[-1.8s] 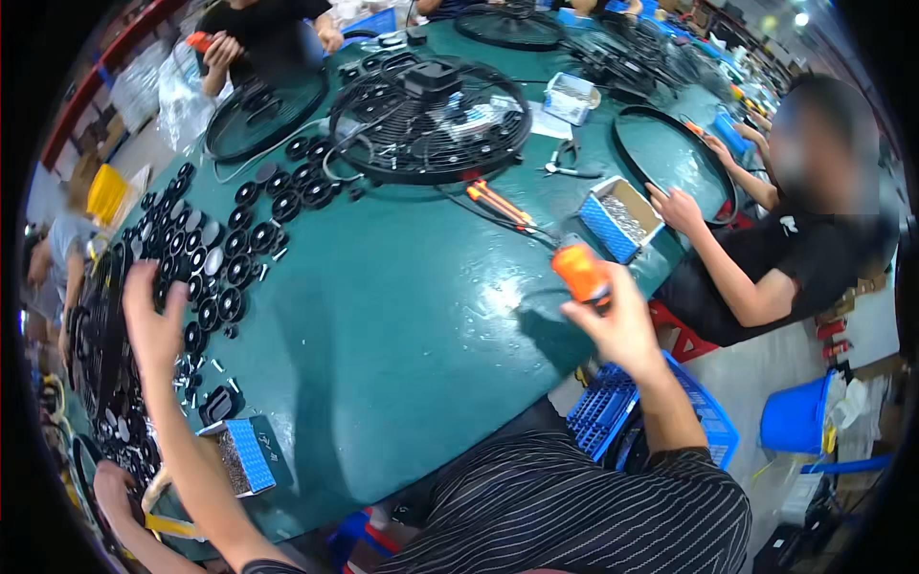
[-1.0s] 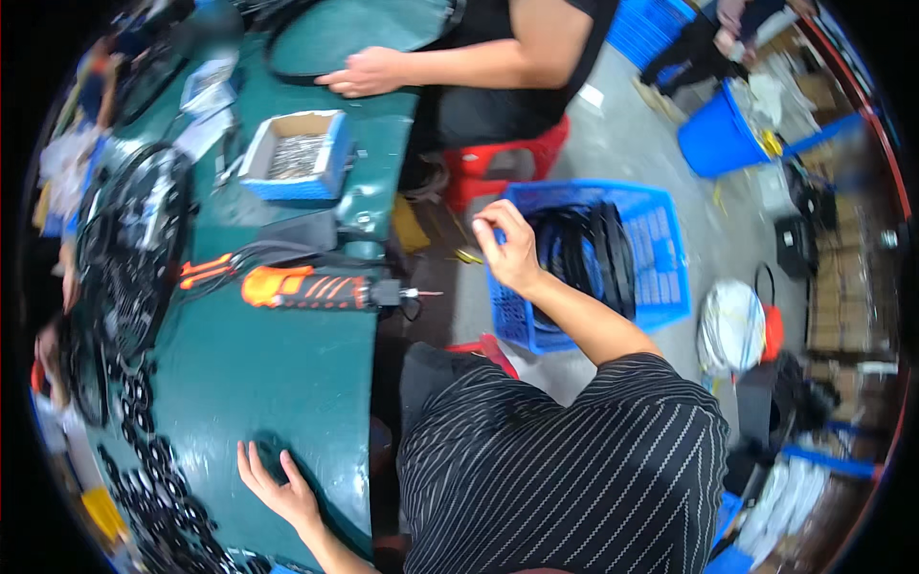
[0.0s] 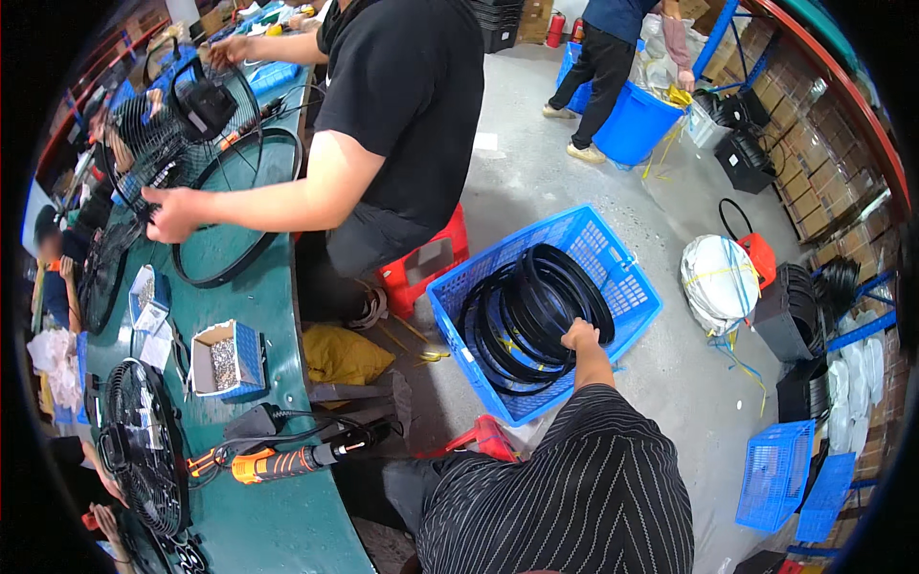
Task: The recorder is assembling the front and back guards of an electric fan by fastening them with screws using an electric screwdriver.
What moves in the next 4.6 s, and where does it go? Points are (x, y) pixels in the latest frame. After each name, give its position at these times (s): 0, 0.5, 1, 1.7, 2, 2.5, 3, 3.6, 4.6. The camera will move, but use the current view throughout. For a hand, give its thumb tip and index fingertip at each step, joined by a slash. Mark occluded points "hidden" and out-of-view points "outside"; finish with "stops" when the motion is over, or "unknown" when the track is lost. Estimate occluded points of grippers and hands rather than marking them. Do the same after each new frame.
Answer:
black plastic fan ring: (563, 301) (559, 301) outside outside outside outside outside outside outside
black fan guard with fitted rim: (141, 445) (141, 445) (141, 445) (141, 445) (141, 445) (141, 445) (141, 445) (141, 445) (155, 480)
right hand: (567, 339)/(580, 323) (536, 254)/(551, 243) outside outside (278, 511)/(268, 503) (317, 507)/(300, 509) (313, 520)/(293, 504) (219, 530)/(196, 521) (135, 481)/(119, 444)

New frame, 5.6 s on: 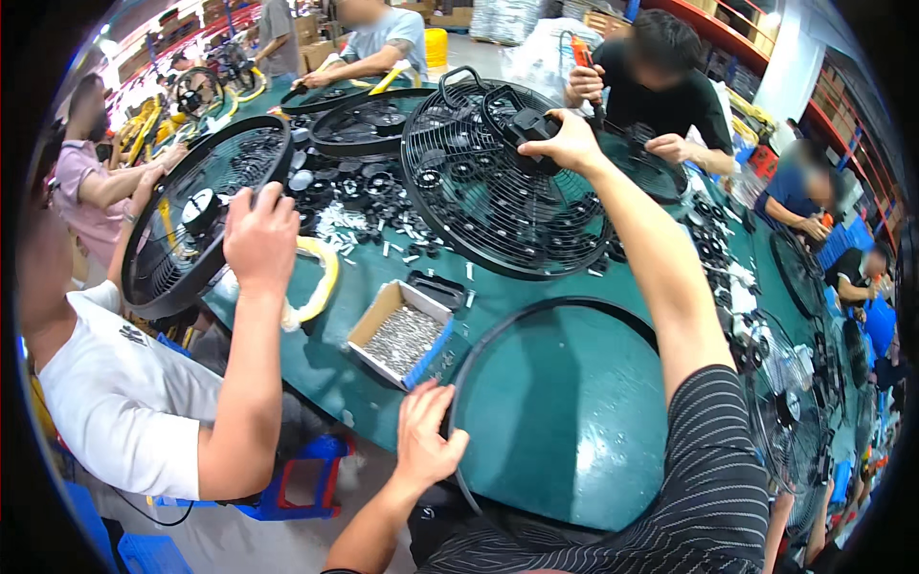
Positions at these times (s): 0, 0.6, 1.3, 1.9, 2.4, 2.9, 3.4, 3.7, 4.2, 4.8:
black plastic fan ring: (574, 416) (559, 418) (582, 450) (569, 454) (566, 425) (579, 432) (562, 445) (583, 431) (617, 423) (631, 389)
black fan guard with fitted rim: (503, 179) (491, 207) (555, 260) (545, 233) (526, 213) stops
left hand: (458, 431)/(450, 392) (453, 429)/(449, 389) (471, 473)/(480, 422) (538, 308)/(557, 253) (434, 406)/(433, 391) (485, 518)/(503, 508) (481, 503)/(492, 501) (513, 557)/(501, 539) outside/(517, 560) (518, 573)/(522, 540)
right hand: (523, 151)/(551, 118) (519, 163)/(537, 131) (632, 553)/(664, 534) (667, 527)/(688, 492) (702, 419)/(718, 399) (546, 551)/(532, 533) outside/(563, 562) (620, 565)/(613, 557) (625, 560)/(618, 548) (645, 540)/(643, 524)

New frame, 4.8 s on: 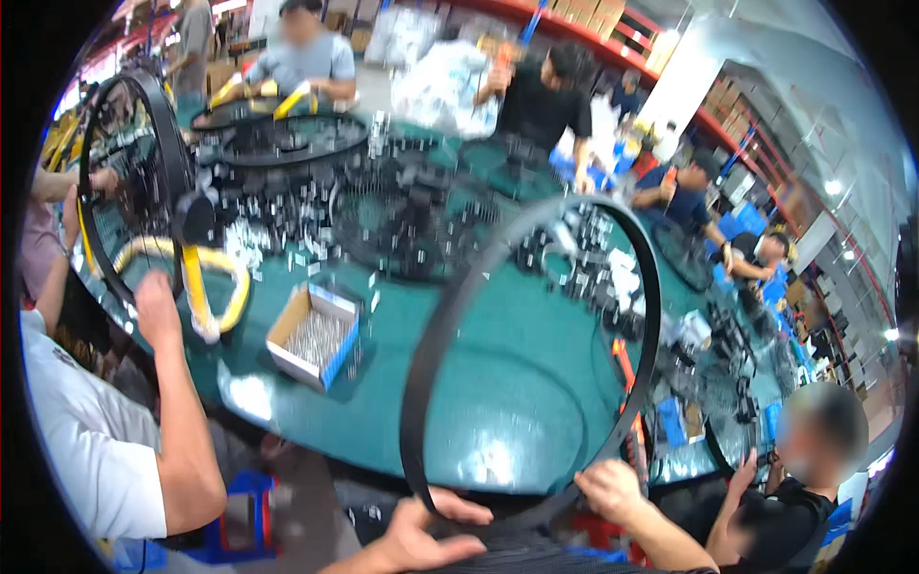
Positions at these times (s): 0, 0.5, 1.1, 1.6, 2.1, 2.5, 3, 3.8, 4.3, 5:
black plastic fan ring: (531, 366) (479, 418) (501, 406) stops
black wire fan guard with motor housing: (689, 359) (689, 359) (689, 359) (681, 355) (738, 286) (657, 327) (519, 387) (509, 389) (504, 394) (500, 394)
left hand: (479, 542)/(470, 506) (431, 493)/(421, 486) (449, 498)/(437, 513) (451, 529)/(451, 517) (516, 407)/(511, 355) (533, 510)/(613, 389) (471, 548)/(487, 421) (397, 432)/(380, 399) (408, 421)/(402, 389) (408, 424)/(401, 394)
right hand: (588, 494)/(579, 478) (601, 469)/(591, 459) (624, 447)/(628, 426) (662, 397)/(688, 391) (781, 263)/(796, 286) (763, 188)/(751, 165) (621, 465)/(621, 333) (556, 396)/(543, 328) (553, 411)/(537, 343) (554, 411)/(536, 344)

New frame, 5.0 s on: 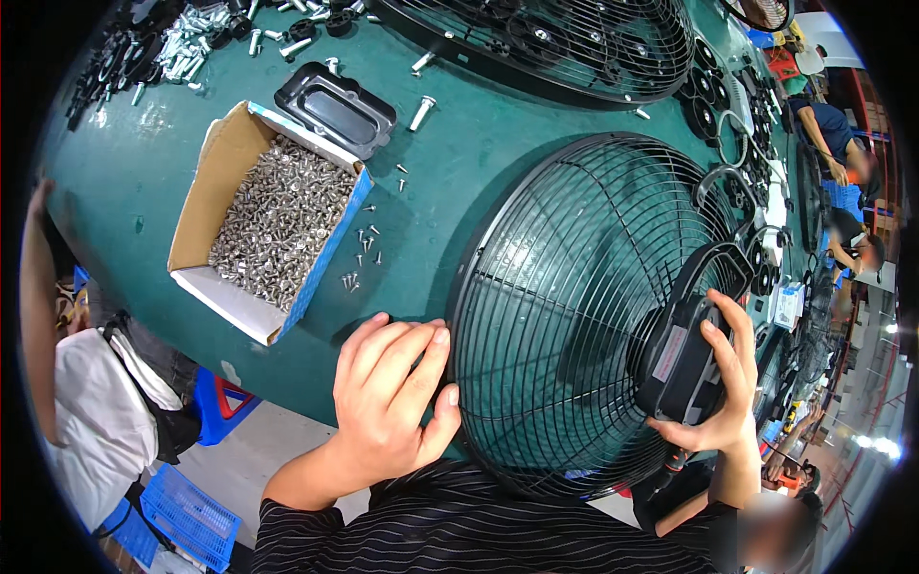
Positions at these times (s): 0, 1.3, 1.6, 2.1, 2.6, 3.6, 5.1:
orange and black electric screwdriver: (685, 421) (685, 421) (685, 421) (685, 421) (685, 421) (749, 484) (773, 492)
black plastic fan ring: (589, 316) (581, 305) (578, 299) (521, 278) (581, 312) stops
black wire fan guard with motor housing: (596, 316) (589, 306) (588, 302) (527, 277) (588, 315) stops
left hand: (445, 391)/(443, 336) (407, 249)/(409, 178) (339, 235)/(350, 167) (195, 187)/(206, 146) (342, 269)/(337, 171) (268, 188)/(280, 164) (725, 425)/(725, 419)
right hand: (660, 417)/(704, 323) (704, 413)/(711, 370) (689, 453)/(701, 393) (664, 476)/(688, 416) (672, 451)/(713, 436) (768, 492)/(778, 465) (782, 529)/(811, 499)

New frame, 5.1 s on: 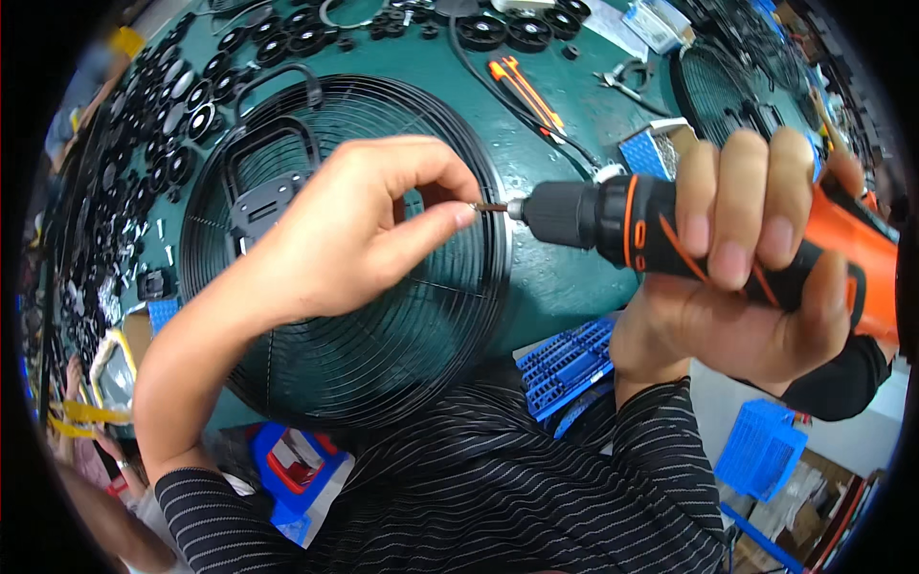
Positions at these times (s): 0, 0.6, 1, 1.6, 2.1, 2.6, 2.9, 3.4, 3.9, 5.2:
orange and black electric screwdriver: (704, 232) (567, 293) (559, 316) (689, 232) (690, 205) (658, 165) (612, 135) (572, 126) (534, 123) (658, 177)
black plastic fan ring: (345, 251) (348, 248) (345, 247) (361, 217) stops
black wire fan guard with motor housing: (337, 251) (342, 250) (338, 248) (356, 217) stops
small silver screw: (477, 207) hidden hidden hidden (491, 219) (509, 179) (496, 175) (486, 184) (471, 186) hidden
left hand: (451, 218)/(452, 209) (165, 317)/(172, 309) (158, 326)/(165, 313) (239, 255)/(235, 230) (467, 226)/(478, 211) (492, 207)/(499, 194) (482, 188)/(492, 183) (489, 176)/(497, 176) (482, 185)/(487, 182) (407, 241)/(428, 159)
right hand: (841, 313)/(847, 155) (514, 335)/(519, 277) (508, 351)/(506, 308) (790, 251)/(777, 169) (819, 247)/(801, 149) (762, 208)/(729, 70) (692, 114)/(623, 13) (602, 92)/(560, 17) (540, 95)/(516, 18) (696, 177)/(679, 66)

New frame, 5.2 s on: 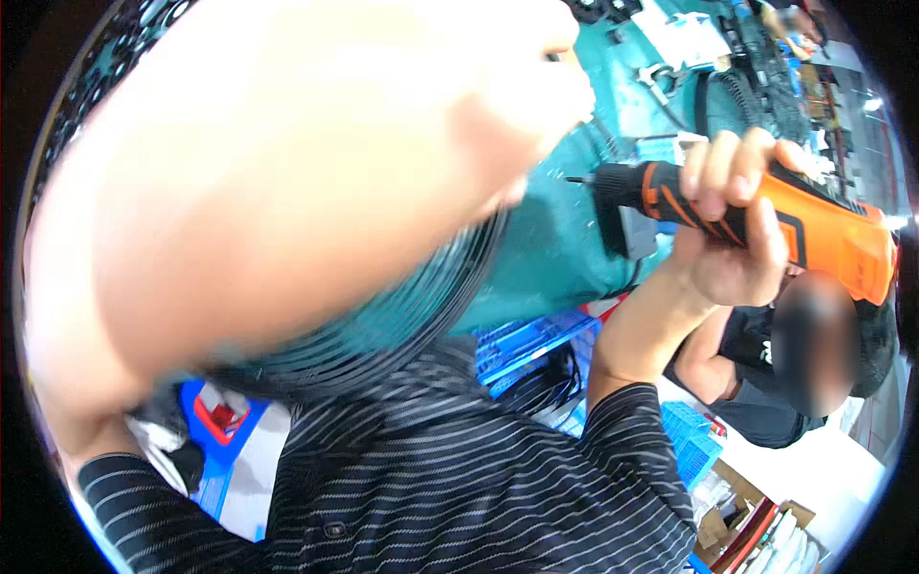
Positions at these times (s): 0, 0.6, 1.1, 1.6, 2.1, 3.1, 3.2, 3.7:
orange and black electric screwdriver: (740, 212) (669, 296) (656, 297) (647, 281) (695, 310) (560, 482) (561, 484) (567, 442)
black plastic fan ring: (352, 309) (317, 209) (295, 167) stops
black wire fan guard with motor housing: (352, 323) (311, 202) (287, 168) stops
small silver screw: hidden hidden hidden hidden hidden (405, 385) (408, 381) (419, 334)
left hand: (452, 188)/(515, 97) (325, 374)/(267, 318) (282, 361)/(219, 303) (100, 281)/(100, 280) (101, 359)/(100, 354) (386, 363)/(401, 385) (389, 361)/(405, 384) (417, 350)/(452, 324)
right hand: (767, 225)/(794, 136) (676, 279)/(703, 228) (633, 267)/(665, 227) (614, 257)/(659, 219) (711, 292)/(727, 226) (615, 559)/(683, 504) (604, 556)/(669, 508) (577, 511)/(647, 478)

